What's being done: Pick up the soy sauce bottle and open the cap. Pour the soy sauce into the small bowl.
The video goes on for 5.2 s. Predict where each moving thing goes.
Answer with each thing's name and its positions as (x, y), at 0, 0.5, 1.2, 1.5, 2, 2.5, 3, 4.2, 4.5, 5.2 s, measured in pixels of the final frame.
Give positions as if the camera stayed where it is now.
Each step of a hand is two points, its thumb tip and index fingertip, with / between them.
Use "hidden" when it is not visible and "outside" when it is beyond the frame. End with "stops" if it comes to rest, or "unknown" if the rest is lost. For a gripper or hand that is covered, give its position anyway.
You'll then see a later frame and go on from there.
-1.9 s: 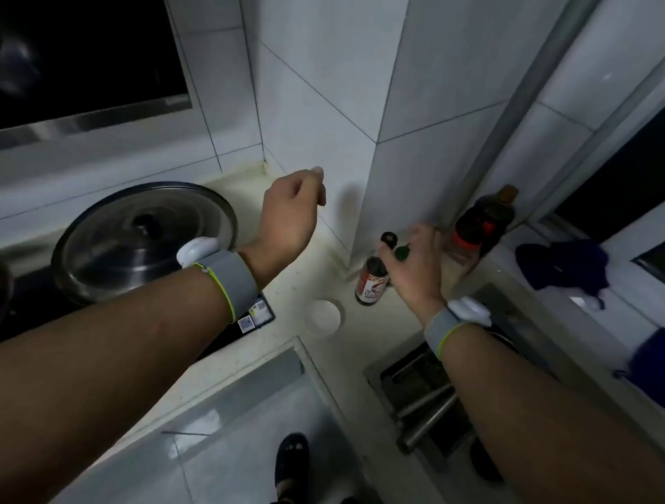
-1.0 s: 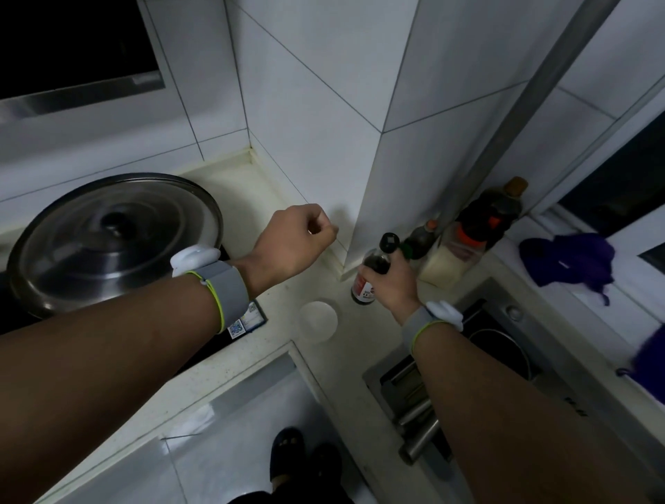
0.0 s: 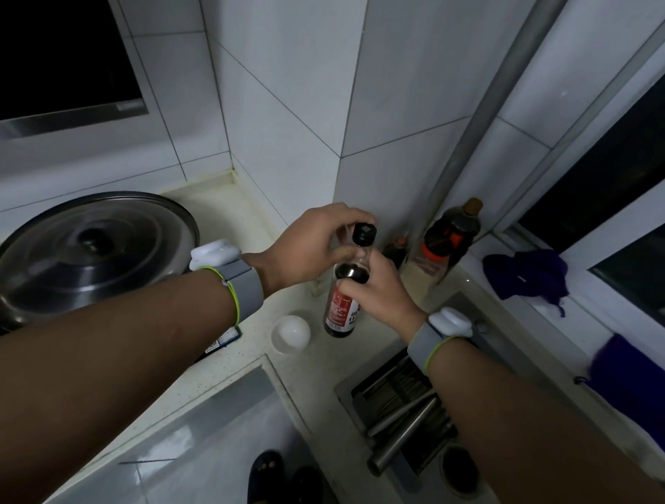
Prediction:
soy sauce bottle with red and white label: (348, 289) (362, 305) (371, 308) (363, 306) (372, 294) (370, 294) (366, 291) (355, 314) (349, 326) (347, 341)
left hand: (359, 253)/(371, 221) (370, 258)/(378, 240) (380, 256)/(394, 240) (378, 246)/(381, 239) (384, 235)/(385, 249) (404, 224)/(372, 251) (385, 267)/(375, 252) (307, 268)/(318, 266) (291, 285)/(299, 287) (247, 319)/(258, 320)
right hand: (340, 282)/(340, 261) (348, 275)/(357, 289) (359, 273)/(371, 286) (351, 271)/(366, 288) (354, 267)/(370, 276) (355, 264)/(373, 270) (354, 273)/(368, 268) (345, 328)/(356, 304) (341, 342)/(350, 316) (341, 360)/(348, 332)

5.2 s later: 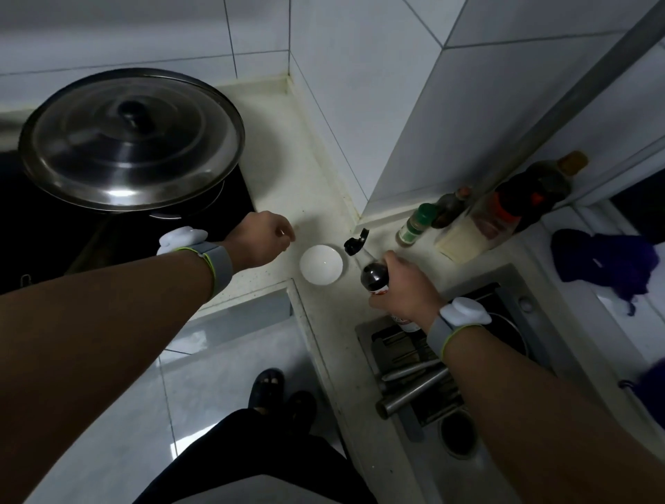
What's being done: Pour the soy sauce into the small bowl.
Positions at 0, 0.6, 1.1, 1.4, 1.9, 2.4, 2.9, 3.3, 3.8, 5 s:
left hand: (283, 237)/(292, 241) (277, 254)/(285, 249) (289, 265)/(295, 244) (294, 273)/(294, 239) (279, 271)/(286, 243) stops

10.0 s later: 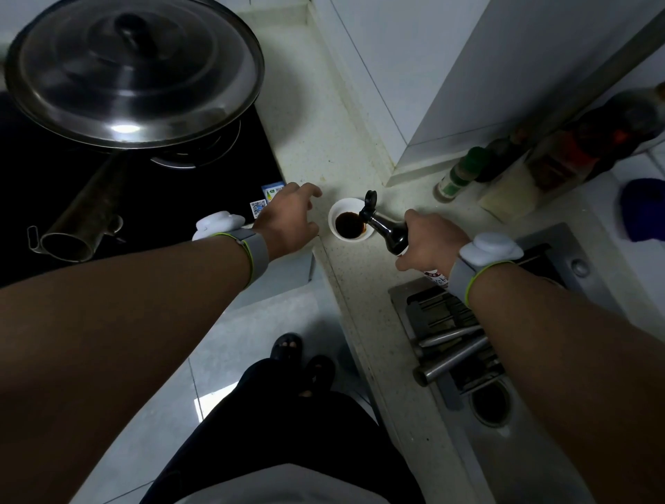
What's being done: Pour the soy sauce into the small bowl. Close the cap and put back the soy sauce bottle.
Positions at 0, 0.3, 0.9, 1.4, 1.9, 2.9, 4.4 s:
soy sauce bottle with red and white label: (408, 248) (407, 246) (405, 235) (404, 233) (410, 203) (479, 168) (489, 159)
left hand: (313, 225)/(318, 193) (313, 223)/(317, 191) (313, 209)/(317, 179) (312, 210)/(316, 180) (407, 97)/(432, 66) (517, 121)/(582, 35) (551, 96)/(590, 30)
right hand: (399, 265)/(410, 233) (397, 263)/(408, 230) (386, 245)/(405, 215) (385, 244)/(402, 214) (393, 211)/(410, 185) (487, 187)/(471, 141) (470, 150)/(484, 120)

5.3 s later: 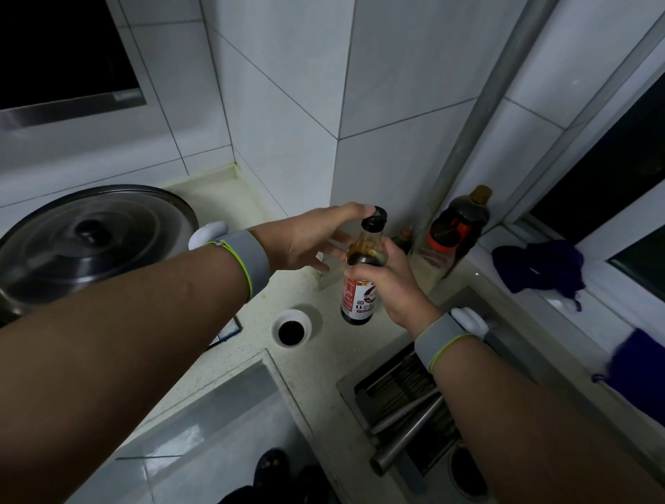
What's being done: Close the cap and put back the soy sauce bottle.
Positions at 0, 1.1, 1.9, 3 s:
soy sauce bottle with red and white label: (364, 272) (365, 270) (361, 271) (350, 277)
left hand: (375, 214)/(368, 227) (368, 209)/(364, 225) (303, 273)/(312, 277) (295, 287)/(303, 292)
right hand: (344, 273)/(351, 243) (346, 266)/(357, 243) (343, 262)/(361, 253) (335, 276)/(358, 257)

